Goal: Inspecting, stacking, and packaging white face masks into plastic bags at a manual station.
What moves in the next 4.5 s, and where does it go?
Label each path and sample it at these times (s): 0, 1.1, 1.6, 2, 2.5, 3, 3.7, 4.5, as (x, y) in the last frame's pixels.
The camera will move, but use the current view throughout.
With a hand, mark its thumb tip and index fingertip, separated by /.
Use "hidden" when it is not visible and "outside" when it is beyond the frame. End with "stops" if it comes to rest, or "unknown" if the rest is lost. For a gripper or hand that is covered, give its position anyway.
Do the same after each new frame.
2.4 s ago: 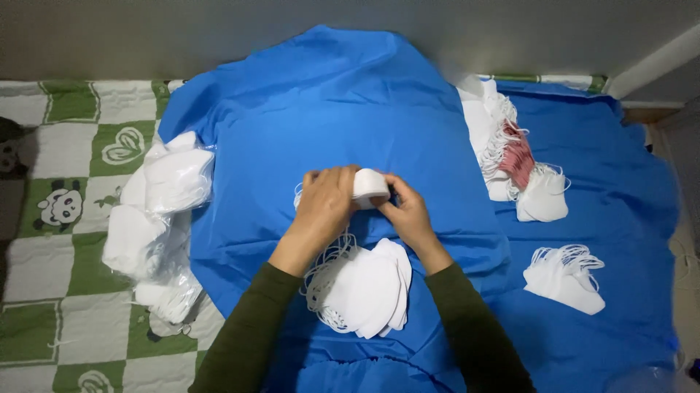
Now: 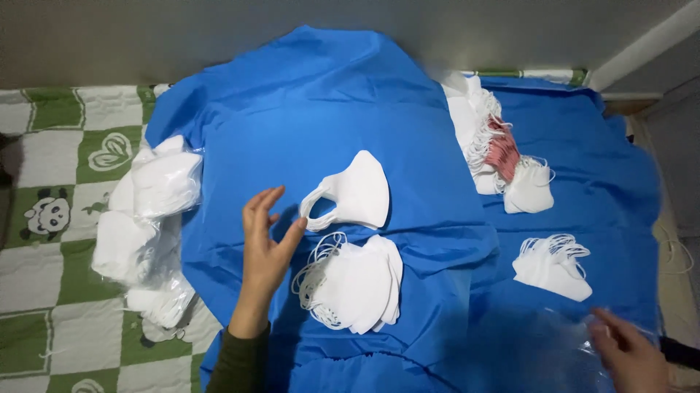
stack of white face masks: (359, 193) (359, 193) (359, 193) (359, 193) (359, 193) (353, 197) (330, 188) (334, 174)
clear plastic bag: (569, 347) (492, 327) (429, 231) (384, 230) (332, 101) (322, 125) (336, 131) (333, 131)
left hand: (306, 221)/(284, 188) (312, 232)/(293, 201) (397, 258)/(374, 191) (347, 221)/(342, 195) (298, 146)/(300, 156) (307, 154)/(297, 134) (308, 159)/(302, 142) (306, 176)/(300, 150)
right hand: (595, 331)/(598, 324) (508, 306)/(510, 290) (478, 236)/(470, 214) (436, 224)/(430, 206) (387, 194)/(402, 171) (363, 202)/(380, 181) (339, 187)/(338, 163) (347, 187)/(337, 163)

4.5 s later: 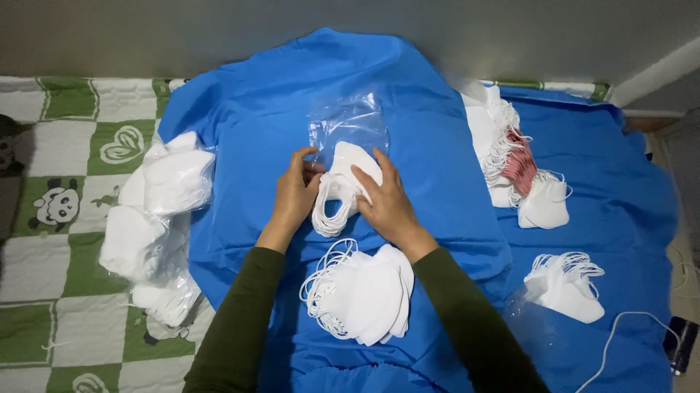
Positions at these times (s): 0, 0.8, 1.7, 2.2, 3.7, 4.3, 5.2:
stack of white face masks: (350, 178) (346, 166) (338, 165) (345, 159) (350, 160) (355, 163) (360, 160)
clear plastic bag: (349, 133) (345, 137) (329, 149) (331, 141) (341, 145) (351, 149) (366, 171)
left hand: (319, 177)/(315, 151) (320, 178)/(316, 171) (328, 207)/(321, 193) (352, 184)/(342, 184) (340, 205)/(334, 184) (351, 203)/(343, 187) (359, 228)/(366, 218)
right hand: (360, 190)/(351, 165) (354, 170)/(334, 161) (344, 176)/(325, 162) (352, 179)/(350, 166) (359, 185)/(340, 171) (369, 184)/(342, 151) (360, 172)/(340, 142)

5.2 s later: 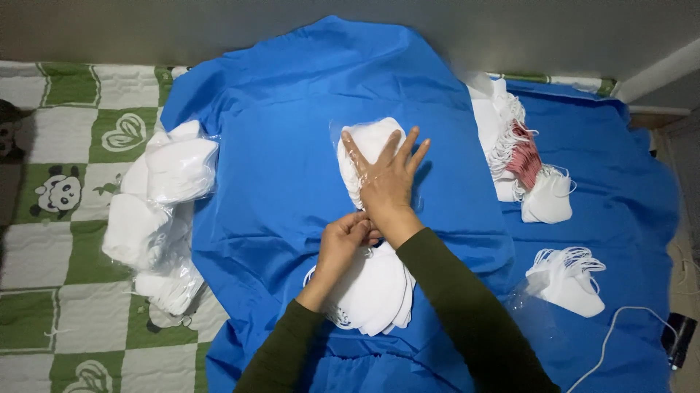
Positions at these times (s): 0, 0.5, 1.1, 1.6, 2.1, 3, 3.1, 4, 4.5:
stack of white face masks: (369, 155) (365, 154) (366, 159) (369, 158) (374, 159) (371, 160) (369, 160) (363, 166) (202, 235)
clear plastic bag: (372, 166) (364, 165) (363, 167) (368, 169) (373, 167) (369, 161) (367, 161) (362, 167) (205, 237)
left hand: (364, 224)/(371, 214) (357, 224)/(346, 196) (359, 219)/(331, 172) (350, 197)/(356, 183) (348, 190)/(351, 191) (336, 174)/(326, 182) (335, 176)/(324, 182) (336, 183)/(331, 177) (193, 280)/(191, 278)
right hand: (367, 166)/(346, 136) (358, 189)/(339, 159) (369, 206)/(363, 184) (394, 228)/(384, 208) (395, 206)/(386, 199) (398, 189)/(395, 188) (397, 188)/(394, 187) (394, 187)/(396, 184) (430, 239)/(429, 228)

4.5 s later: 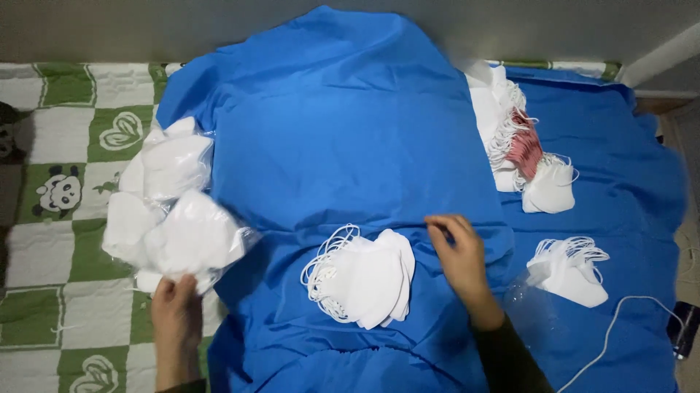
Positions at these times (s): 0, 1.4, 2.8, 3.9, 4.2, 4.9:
stack of white face masks: (196, 235) (198, 281) stops
clear plastic bag: (199, 237) (199, 284) stops
white face mask: (364, 282) (367, 281) (378, 159) stops
left hand: (190, 280)/(189, 278) (363, 267)/(363, 257) (326, 163)/(334, 162) (358, 272)/(356, 250) (356, 272)/(355, 264) (356, 274)/(351, 260)
right hand: (426, 233)/(425, 222) (378, 294)/(387, 275) (405, 158)/(395, 142) (410, 266)/(417, 238) (400, 296)/(408, 268) (380, 301)/(394, 287)

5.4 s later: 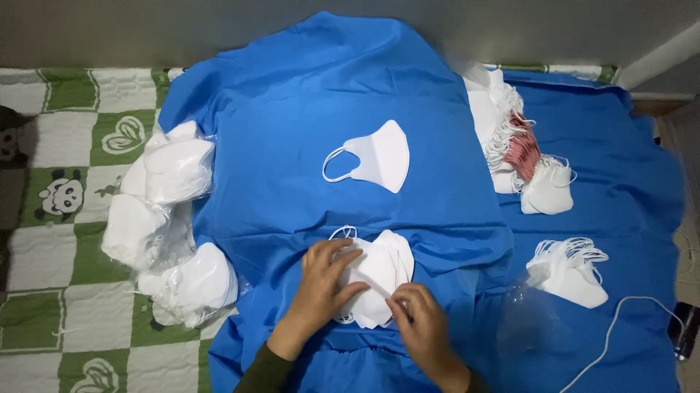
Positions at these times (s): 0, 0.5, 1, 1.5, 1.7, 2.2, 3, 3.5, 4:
white face mask: (371, 274) (379, 268) (385, 165) (379, 157) stops
left hand: (367, 287)/(361, 258) (357, 265)/(352, 264) (332, 162)/(331, 155) (332, 164)/(328, 148) (331, 161)/(328, 150) (328, 157)/(326, 150) (349, 286)/(350, 259) (350, 277)/(349, 262) (365, 285)/(358, 274)
right hand: (389, 303)/(394, 297) (399, 289)/(417, 252) (413, 175)/(411, 153) (405, 163)/(403, 141) (403, 167)/(400, 146) (404, 167)/(403, 145) (387, 295)/(402, 265) (382, 298)/(393, 276) (403, 292)/(400, 282)

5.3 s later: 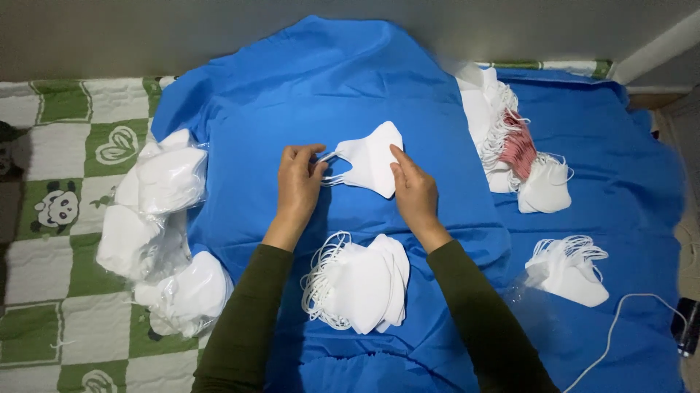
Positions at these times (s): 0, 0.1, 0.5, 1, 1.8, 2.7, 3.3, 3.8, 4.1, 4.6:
white face mask: (361, 287) (361, 287) (361, 287) (361, 287) (361, 287) (376, 242) (368, 156) stops
left hand: (323, 166)/(322, 149) (323, 168)/(320, 150) (323, 169)/(321, 155) (334, 188)/(320, 166) (341, 279)/(340, 265) (332, 250)/(328, 227) (325, 164)/(331, 158) (322, 167)/(322, 155) (321, 166)/(319, 158) (341, 249)/(341, 242)
right hand: (394, 165)/(393, 145) (394, 166)/(392, 146) (392, 170)/(390, 152) (399, 180)/(404, 156) (376, 295)/(388, 268) (405, 251)/(415, 220) (400, 162)/(391, 139) (397, 165)/(387, 143) (396, 165)/(384, 144) (423, 231)/(422, 210)

